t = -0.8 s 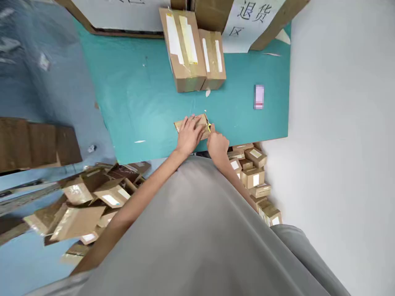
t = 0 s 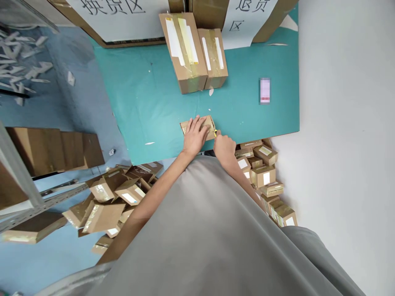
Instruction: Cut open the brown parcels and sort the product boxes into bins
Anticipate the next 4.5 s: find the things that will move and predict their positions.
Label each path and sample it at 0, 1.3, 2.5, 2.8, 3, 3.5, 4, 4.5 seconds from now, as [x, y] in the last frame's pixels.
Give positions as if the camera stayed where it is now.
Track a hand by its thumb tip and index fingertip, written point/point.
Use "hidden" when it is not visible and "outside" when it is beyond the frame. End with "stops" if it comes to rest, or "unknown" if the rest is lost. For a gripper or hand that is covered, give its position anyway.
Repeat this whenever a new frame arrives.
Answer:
small brown cardboard parcel: [199, 129] [194, 131] [195, 131] [196, 130] [195, 130] [195, 130] [186, 133] [201, 124]
yellow and black utility knife: [216, 132] [217, 129] [189, 130] [189, 131] [193, 130] [231, 124] [218, 129] [218, 116]
left hand: [209, 130]/[211, 126] [182, 137]/[175, 129] [183, 139]/[179, 128] [183, 138]/[179, 128] [182, 137]/[178, 129] [182, 136]/[176, 129] [169, 137]/[163, 131] [190, 132]/[187, 122]
right hand: [220, 140]/[219, 135] [214, 125]/[217, 130] [188, 133]/[185, 131] [187, 133]/[184, 132] [192, 133]/[192, 134] [226, 125]/[223, 126] [209, 125]/[214, 130] [213, 119]/[217, 125]

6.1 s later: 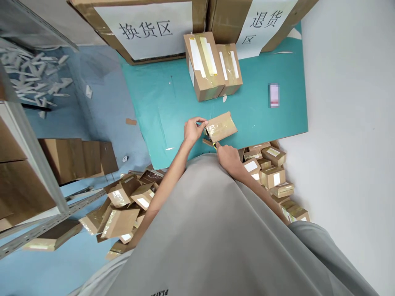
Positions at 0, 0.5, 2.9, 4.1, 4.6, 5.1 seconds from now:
yellow and black utility knife: [215, 145] [249, 125] [260, 135] [264, 124] [262, 123] [261, 122]
left hand: [206, 122]/[206, 122] [233, 133]/[234, 123] [235, 134]/[232, 124] [235, 133]/[232, 123] [234, 133]/[233, 123] [205, 129]/[197, 120]
right hand: [219, 150]/[217, 147] [243, 130]/[241, 122] [252, 142]/[248, 142] [246, 133]/[243, 128] unknown

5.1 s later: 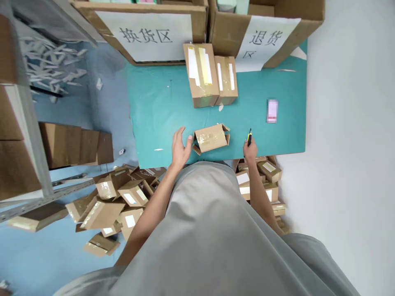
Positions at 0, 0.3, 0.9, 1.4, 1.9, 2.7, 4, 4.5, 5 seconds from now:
small brown cardboard parcel: [211, 138] [211, 138] [219, 137] [203, 137] [202, 139] [201, 139] [194, 148] stops
yellow and black utility knife: [249, 138] [243, 136] [244, 144] stops
crumpled white paper wad: hidden hidden hidden hidden [196, 141] [196, 141] [160, 112] [127, 138] [127, 138]
crumpled white paper wad: hidden hidden hidden hidden [207, 141] [207, 141] [174, 107] [180, 110] [180, 110]
left hand: [191, 137]/[186, 127] [186, 142]/[187, 139] [200, 132]/[204, 135] [184, 136]/[184, 135] [189, 148]/[189, 140] [191, 147]/[187, 139] [173, 118]/[164, 102] [193, 143]/[200, 139] [192, 141]/[199, 132]
right hand: [247, 139]/[250, 136] [243, 131]/[248, 128] [237, 129]/[238, 124] [217, 137]/[215, 136] [221, 127]/[221, 128] [221, 132]/[225, 121] [176, 114]/[175, 99] [214, 140]/[212, 138] [214, 142]/[211, 132]

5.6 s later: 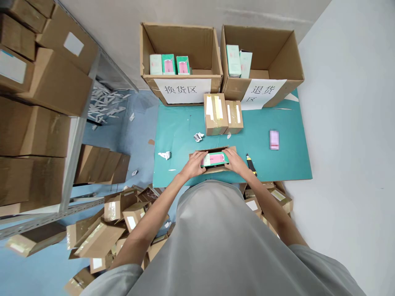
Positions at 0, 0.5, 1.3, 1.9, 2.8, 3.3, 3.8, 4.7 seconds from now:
green and pink product box: [215, 160] [215, 149] [211, 144] [210, 140] [214, 145] [215, 148] [212, 147] [214, 151]
left hand: [203, 167]/[209, 152] [204, 164]/[203, 148] [201, 160]/[195, 150] [206, 159]/[195, 147] [212, 165]/[204, 158] [206, 165]/[199, 162] [207, 166]/[196, 163] [205, 168]/[197, 165]
right hand: [227, 163]/[219, 152] [223, 143]/[225, 133] [218, 129]/[219, 125] [217, 125]/[219, 122] [221, 129]/[223, 128] [222, 132]/[222, 128] [220, 132]/[221, 128] [220, 132]/[219, 131]

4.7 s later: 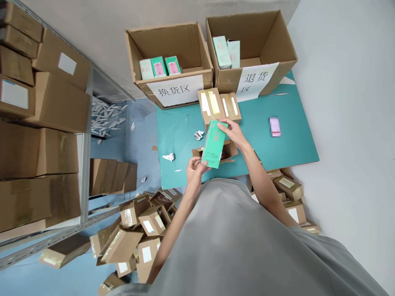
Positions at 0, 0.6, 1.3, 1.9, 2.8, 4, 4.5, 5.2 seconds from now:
green and pink product box: [214, 144] [212, 146] [207, 159] [211, 138] [214, 136] [187, 45] [189, 76] [187, 74]
left hand: [208, 161]/[200, 160] [199, 157]/[204, 158] unknown
right hand: [217, 124]/[217, 124] [214, 127]/[216, 126] [208, 172]/[202, 164] [226, 127]/[222, 134] [231, 130]/[225, 133] [185, 52]/[187, 47] [193, 76]/[189, 77] [197, 141]/[193, 135]

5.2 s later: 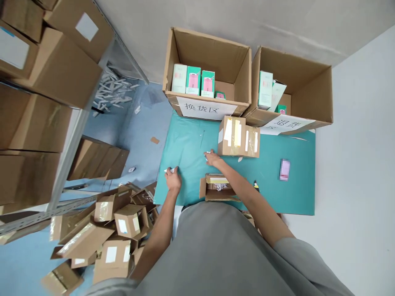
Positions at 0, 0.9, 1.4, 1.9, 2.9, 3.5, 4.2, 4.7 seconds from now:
small brown cardboard parcel: [220, 187] [220, 187] [223, 186] [179, 202] outside hidden hidden hidden
crumpled white paper wad: [170, 170] [218, 192] [217, 187] [217, 187] hidden hidden hidden hidden
crumpled white paper wad: [207, 155] [230, 191] [227, 184] [227, 184] hidden hidden hidden hidden
left hand: [181, 175]/[178, 167] [220, 200]/[225, 194] [196, 180]/[204, 181] [149, 221]/[163, 209] [147, 215]/[149, 212] [229, 182]/[225, 180] [249, 186]/[243, 185] [247, 176]/[242, 172]
right hand: [207, 165]/[204, 156] [230, 195]/[231, 186] [248, 181]/[240, 181] [199, 183]/[194, 183] [175, 200]/[174, 204] [245, 180]/[242, 179] [278, 165]/[279, 162] [245, 152]/[248, 144]

